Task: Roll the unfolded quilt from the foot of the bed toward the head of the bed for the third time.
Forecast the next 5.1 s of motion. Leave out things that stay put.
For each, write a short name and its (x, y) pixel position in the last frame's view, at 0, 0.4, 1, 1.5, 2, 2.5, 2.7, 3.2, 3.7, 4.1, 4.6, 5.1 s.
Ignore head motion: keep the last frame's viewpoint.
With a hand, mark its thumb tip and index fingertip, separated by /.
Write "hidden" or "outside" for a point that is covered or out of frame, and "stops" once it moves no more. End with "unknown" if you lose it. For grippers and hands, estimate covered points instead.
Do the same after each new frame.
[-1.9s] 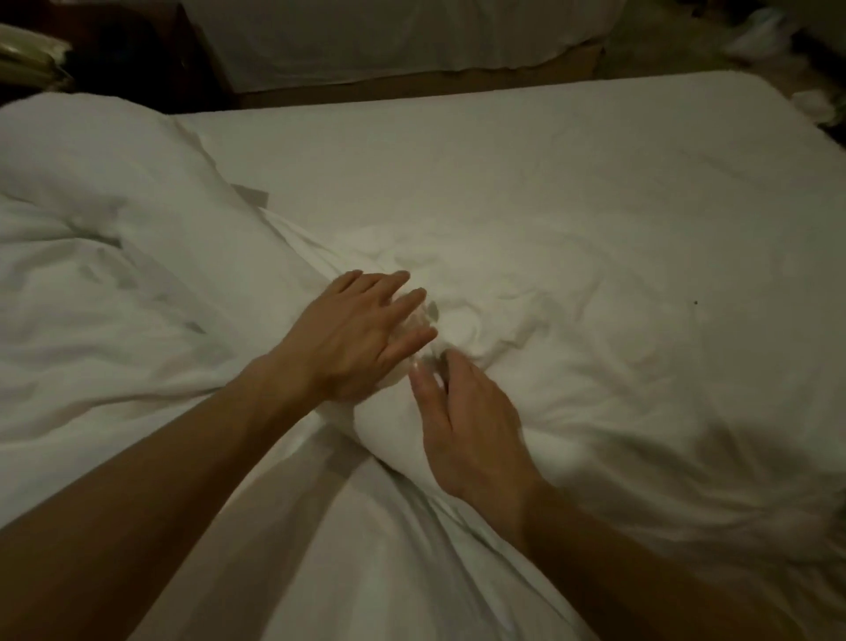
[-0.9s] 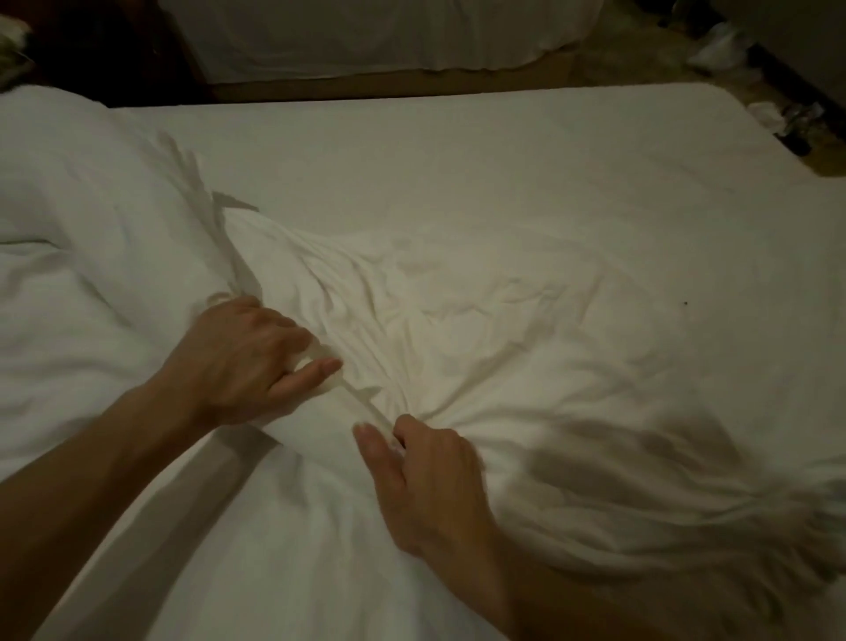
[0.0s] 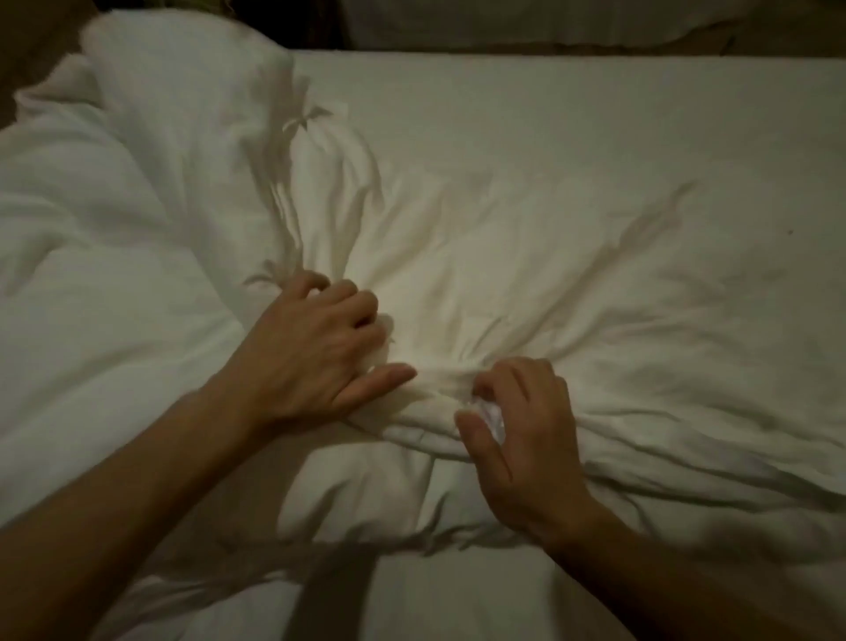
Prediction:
white quilt: (423, 330) (404, 345) (480, 374) (535, 374) (414, 338) (280, 235) (233, 234) (95, 323) (110, 374) (166, 387) (77, 389) (51, 357)
left hand: (405, 358)/(357, 362) (405, 400)/(366, 418) (456, 447)/(398, 441) (536, 492)/(477, 495) (357, 290)/(332, 309) (220, 158)/(204, 181) (142, 173)/(104, 196) outside outside outside outside outside
right hand: (467, 389)/(477, 403) (433, 412)/(448, 438) (584, 476)/(586, 454) (657, 491)/(655, 517) (331, 355)/(339, 347) (149, 183)/(220, 229) (80, 210)/(160, 267) outside/(40, 430) outside/(111, 475) (26, 537)/(119, 542) outside outside

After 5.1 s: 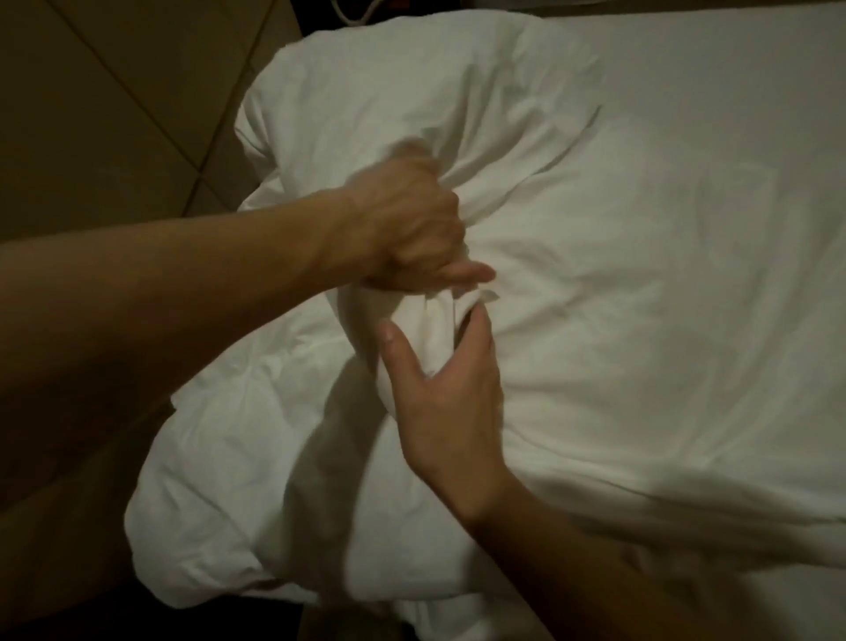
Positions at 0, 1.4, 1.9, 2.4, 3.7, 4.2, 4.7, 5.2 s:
white quilt: (542, 350) (379, 391) (419, 377) (431, 403) (660, 425) (675, 487) (650, 442) (809, 425)
left hand: (503, 268)/(426, 264) (121, 433)/(137, 412) (227, 416)/(210, 382) (285, 493)/(250, 435) (537, 544)/(472, 552) (588, 632)/(527, 539) (589, 517)/(535, 487) (759, 576)/(722, 469)
right hand: (381, 325)/(453, 285) (300, 516)/(418, 483) (311, 487)/(375, 419) (357, 505)/(387, 397) (723, 506)/(717, 497) (772, 637)/(734, 511) (737, 521)/(724, 493) outside

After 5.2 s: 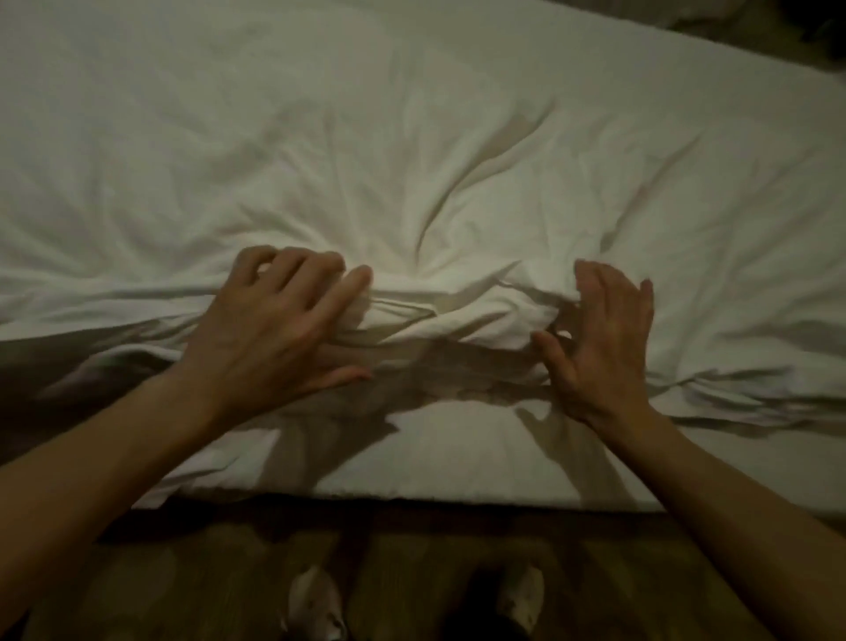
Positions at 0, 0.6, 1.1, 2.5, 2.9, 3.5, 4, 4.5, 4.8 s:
white quilt: (423, 231) (540, 256) (553, 261) (681, 298) (721, 295) (757, 297) outside outside outside
left hand: (368, 355)/(344, 259) (463, 322)/(460, 277) (530, 353)/(471, 295) (747, 429)/(700, 379) (732, 393)/(689, 343) (739, 392)/(701, 378) outside outside/(842, 355) outside
right hand: (537, 318)/(578, 271) (594, 323)/(600, 329) (625, 356)/(614, 339) (788, 426)/(779, 378) (780, 380)/(779, 345) (816, 376)/(777, 385) outside outside outside

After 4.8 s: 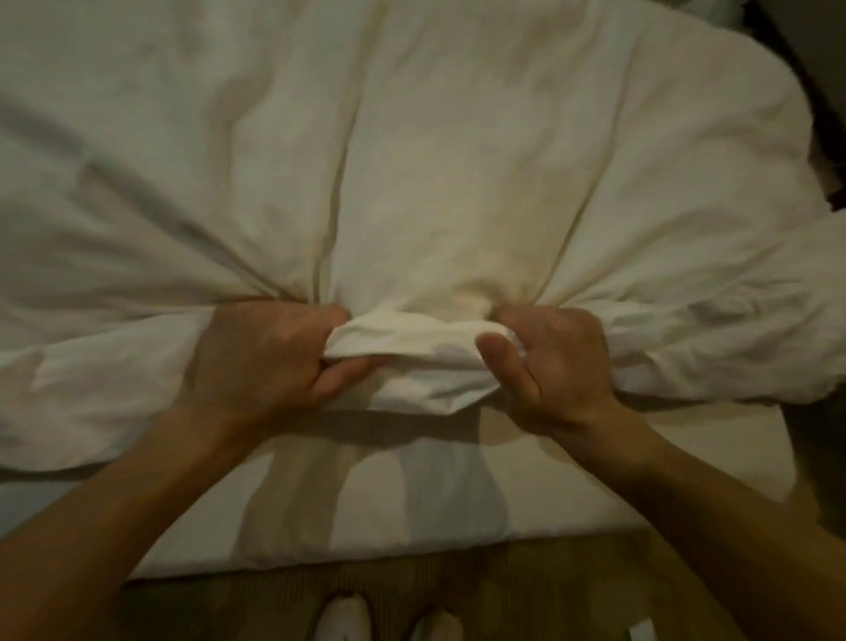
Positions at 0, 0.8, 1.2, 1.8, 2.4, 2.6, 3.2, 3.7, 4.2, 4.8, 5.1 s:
white quilt: (357, 225) (515, 239) (589, 247) (683, 221) (720, 240) (713, 236) (686, 217) (686, 217) (703, 202) (732, 191) (695, 189)
left hand: (372, 335)/(325, 351) (667, 371)/(620, 302) (667, 321)/(602, 338) outside/(824, 314) outside/(835, 259) outside/(832, 235) outside/(819, 195) outside outside outside (791, 233)/(799, 237)
right hand: (482, 314)/(494, 338) (712, 331)/(715, 291) (756, 346)/(715, 352) outside outside outside outside/(815, 124) outside/(828, 216) outside/(794, 273) outside/(800, 142) (800, 191)/(733, 164)

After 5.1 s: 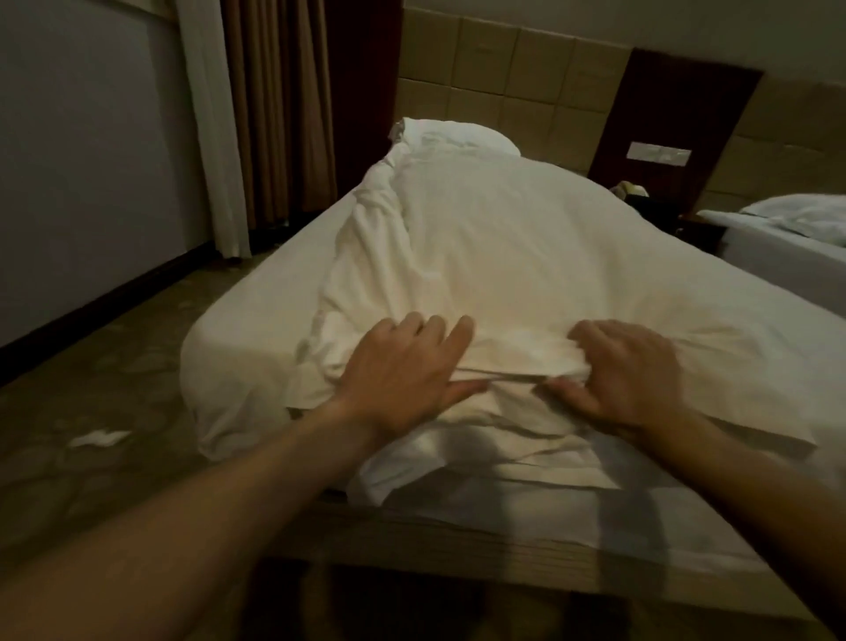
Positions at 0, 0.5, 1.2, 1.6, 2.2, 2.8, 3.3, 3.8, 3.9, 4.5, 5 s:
white quilt: (496, 271) (505, 277) (471, 275) (490, 274) (545, 267) (510, 273) (510, 273) (484, 278) (484, 274) (484, 179) (480, 18)
left hand: (487, 378)/(455, 317) (454, 401)/(445, 304) (373, 386)/(380, 288) (440, 364)/(412, 321) (596, 266)/(545, 258) (491, 355)/(459, 283) (472, 485)/(428, 387) (459, 413)/(432, 336) (467, 386)/(434, 325) (470, 158)/(442, 146) (477, 89)/(455, 137)
right hand: (545, 355)/(582, 347) (594, 420)/(647, 335) (542, 343)/(555, 369) (600, 373)/(614, 380) (697, 308)/(662, 313) (604, 351)/(614, 288) (515, 496)/(541, 404) (485, 413)/(517, 371) (491, 384)/(520, 379) (550, 182)/(550, 174) (528, 81)/(540, 177)

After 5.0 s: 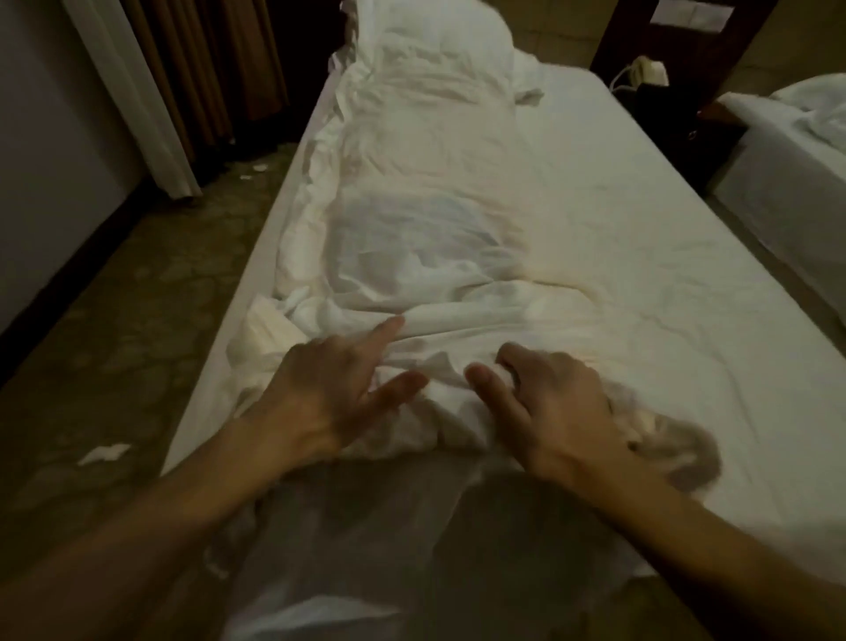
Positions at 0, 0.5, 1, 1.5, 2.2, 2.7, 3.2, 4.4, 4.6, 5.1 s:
white quilt: (423, 251) (443, 254) (443, 254) (443, 254) (443, 254) (443, 254) (443, 254) (409, 16) (411, 21) (411, 14)
left hand: (419, 383)/(405, 308) (412, 253)/(351, 176) unknown
right hand: (482, 369)/(501, 398) (553, 275)/(573, 239) unknown

